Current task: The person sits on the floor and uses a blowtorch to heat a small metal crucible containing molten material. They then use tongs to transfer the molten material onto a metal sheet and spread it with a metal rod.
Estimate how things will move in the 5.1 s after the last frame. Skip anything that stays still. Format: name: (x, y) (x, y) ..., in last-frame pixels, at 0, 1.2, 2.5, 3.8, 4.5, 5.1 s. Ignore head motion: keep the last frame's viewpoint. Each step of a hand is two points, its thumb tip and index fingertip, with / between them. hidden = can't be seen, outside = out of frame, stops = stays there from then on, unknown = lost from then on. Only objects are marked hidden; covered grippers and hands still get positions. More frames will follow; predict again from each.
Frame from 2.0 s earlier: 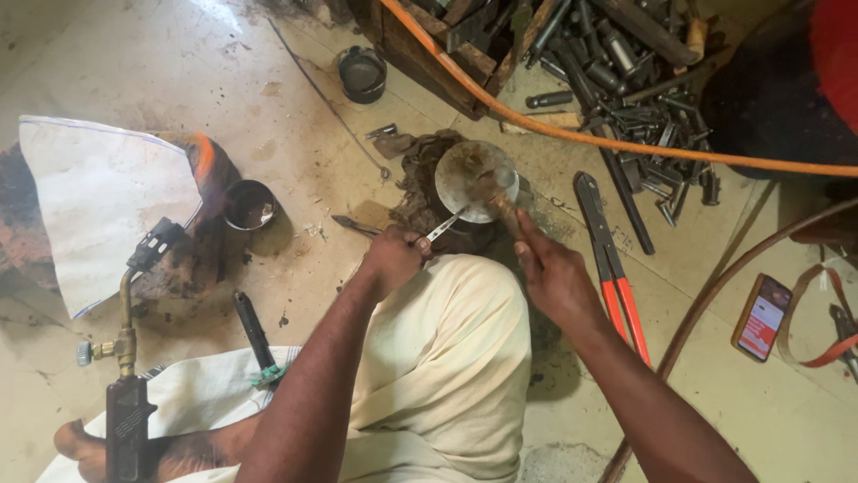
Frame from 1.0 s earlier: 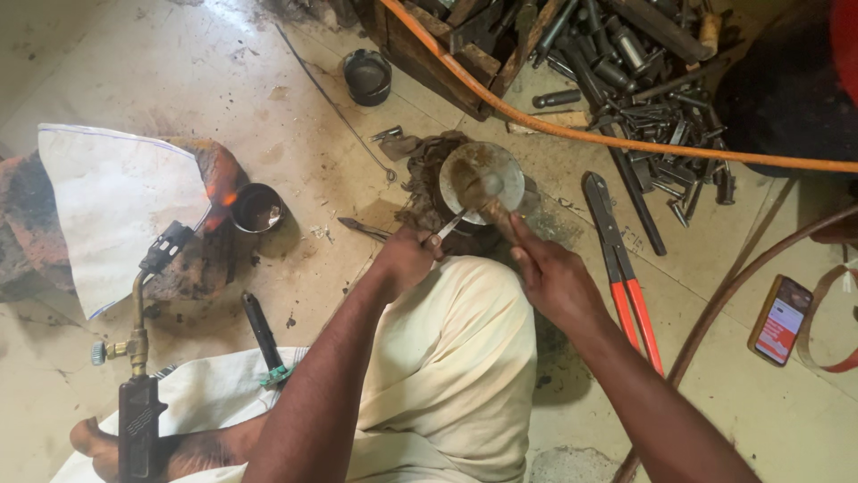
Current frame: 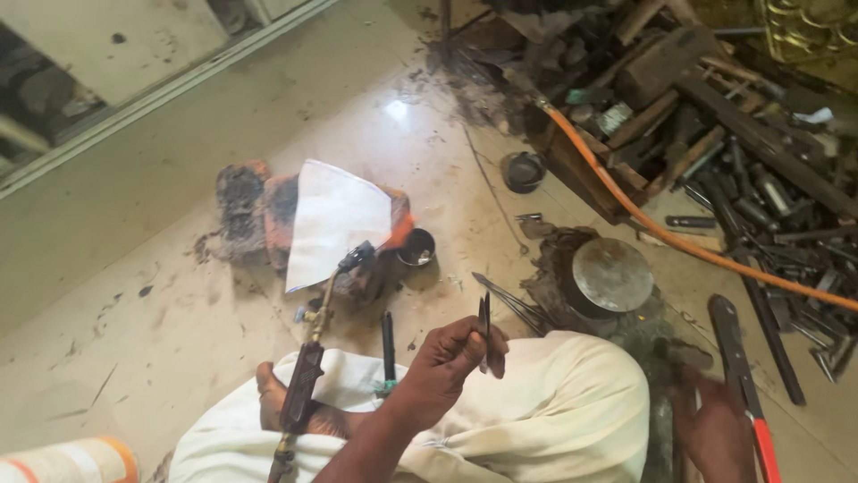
gas blowtorch with dark handle and brass neck: (315, 335) (230, 366) (221, 386) stops
hammer with wooden handle: (681, 409) (651, 386) (651, 386) hidden hidden hidden
shiny steel tweezers: (484, 333) (501, 288) (489, 275) (436, 249) (372, 244) (370, 251)
left hand: (486, 335)/(505, 350) (242, 379)/(255, 381) (216, 408)/(238, 399) stops
right hand: (671, 386)/(687, 361) (504, 293)/(505, 282) (495, 279)/(495, 271) (439, 252)/(437, 243) (386, 248)/(382, 238) (383, 258)/(381, 248)

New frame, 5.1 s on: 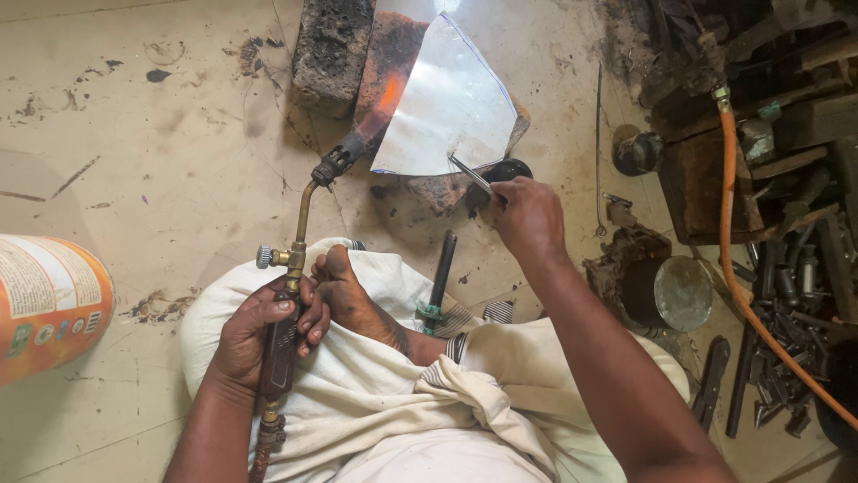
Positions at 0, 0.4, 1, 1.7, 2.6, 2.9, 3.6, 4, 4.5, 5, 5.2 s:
shiny steel tweezers: (481, 182) (482, 184) (512, 176) (531, 210) (488, 173) (490, 171) (568, 235) (560, 261) (564, 267) (558, 257) (558, 257)
right hand: (495, 198)/(494, 185) (497, 195)/(495, 182) (526, 196)/(529, 184) (536, 214)/(536, 204) (502, 187)/(500, 171) (502, 189)/(501, 173) (572, 242)/(578, 231) (567, 276)/(570, 266) (571, 280)/(576, 269) (569, 274)/(569, 261) (569, 272)/(567, 259)

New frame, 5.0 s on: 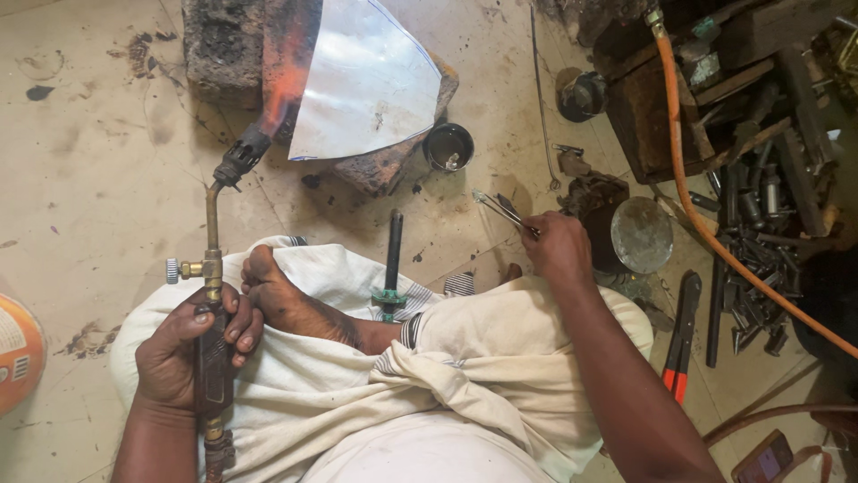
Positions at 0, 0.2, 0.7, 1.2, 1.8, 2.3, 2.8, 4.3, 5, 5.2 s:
shiny steel tweezers: (511, 217) (510, 218) (504, 216) (472, 167) (458, 153) (437, 140) (527, 193) (553, 212) (513, 218) (460, 236)
long dark metal tongs: (517, 219) (517, 219) (517, 219) (517, 219) (517, 219) (517, 219) (517, 219) (543, 245) (535, 241) (535, 241)
right hand: (524, 234)/(523, 220) (524, 231)/(520, 218) (520, 228)/(520, 217) (484, 175)/(482, 165) (473, 165)/(474, 153) (451, 154)/(454, 138) (533, 202)/(535, 190) (542, 232)/(550, 217) (521, 232)/(523, 221) (477, 244)/(473, 231)

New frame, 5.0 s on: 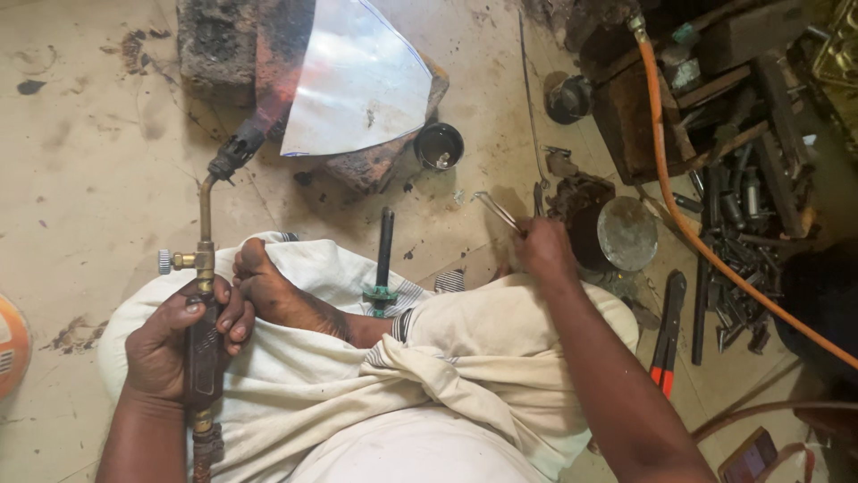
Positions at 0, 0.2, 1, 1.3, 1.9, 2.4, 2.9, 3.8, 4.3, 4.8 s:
shiny steel tweezers: (508, 219) (457, 235) (488, 211) (428, 250) (476, 213) (515, 208) (516, 218) (509, 204) (497, 207) (491, 188)
right hand: (516, 233)/(518, 222) (473, 244)/(469, 231) (488, 221)/(490, 213) (449, 249)/(437, 232) (467, 217)/(465, 219) (519, 224)/(523, 205) (519, 232)/(519, 217) (514, 214)/(514, 198) (499, 216)/(499, 203) (499, 203)/(497, 190)

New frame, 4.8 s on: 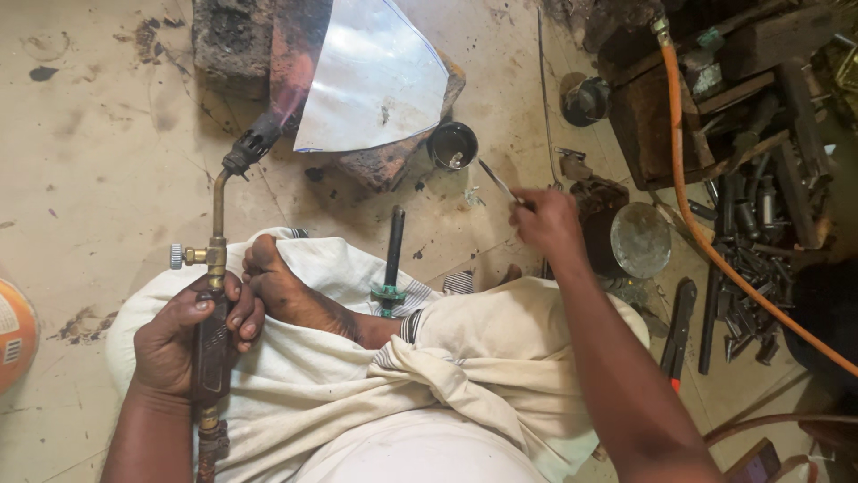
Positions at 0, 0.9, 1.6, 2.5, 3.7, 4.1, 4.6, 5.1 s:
gas blowtorch with dark handle and brass neck: (216, 279) (222, 286) (245, 293) (367, 285) (374, 279) (368, 281) (373, 295) (365, 287)
shiny steel tweezers: (507, 190) (426, 143) (443, 257) (471, 271) stops
left hand: (199, 304)/(232, 297) (207, 308)/(237, 299) (265, 309)/(275, 285) (383, 218)/(343, 242) (364, 250)/(346, 245) (385, 346)/(377, 286) (384, 351)/(382, 303) (382, 351)/(373, 298)
right hand: (515, 207)/(513, 193) (437, 157)/(437, 135) (428, 264)/(426, 239) (381, 380)/(374, 292) (391, 376)/(380, 291) (380, 373)/(373, 301) (362, 305)/(373, 248) (350, 285)/(354, 239)

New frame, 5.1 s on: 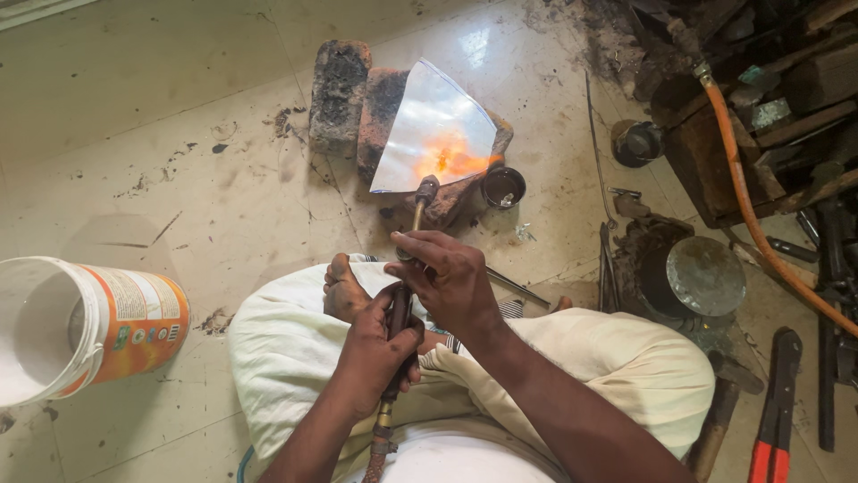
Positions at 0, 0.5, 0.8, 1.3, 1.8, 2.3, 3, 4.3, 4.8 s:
gas blowtorch with dark handle and brass neck: (406, 275) (408, 272) (405, 272) (402, 276) (398, 283) (390, 280) (390, 281) (381, 283) (382, 281)
shiny steel tweezers: (509, 283) (509, 283) (509, 283) (509, 283) (492, 269) (532, 239) (505, 232) stops
left hand: (419, 330)/(418, 292) (420, 331)/(419, 295) (418, 330)/(418, 295) (413, 329)/(413, 297) (407, 333)/(410, 296) (398, 330)/(404, 294) (399, 330)/(403, 295) (390, 330)/(395, 296) (391, 330)/(395, 295)
right hand: (393, 268)/(396, 234) (392, 267)/(395, 235) (389, 266)/(394, 237) (416, 255)/(425, 215) (512, 280)/(510, 275) (534, 255)/(540, 250) (508, 248)/(514, 248) stops

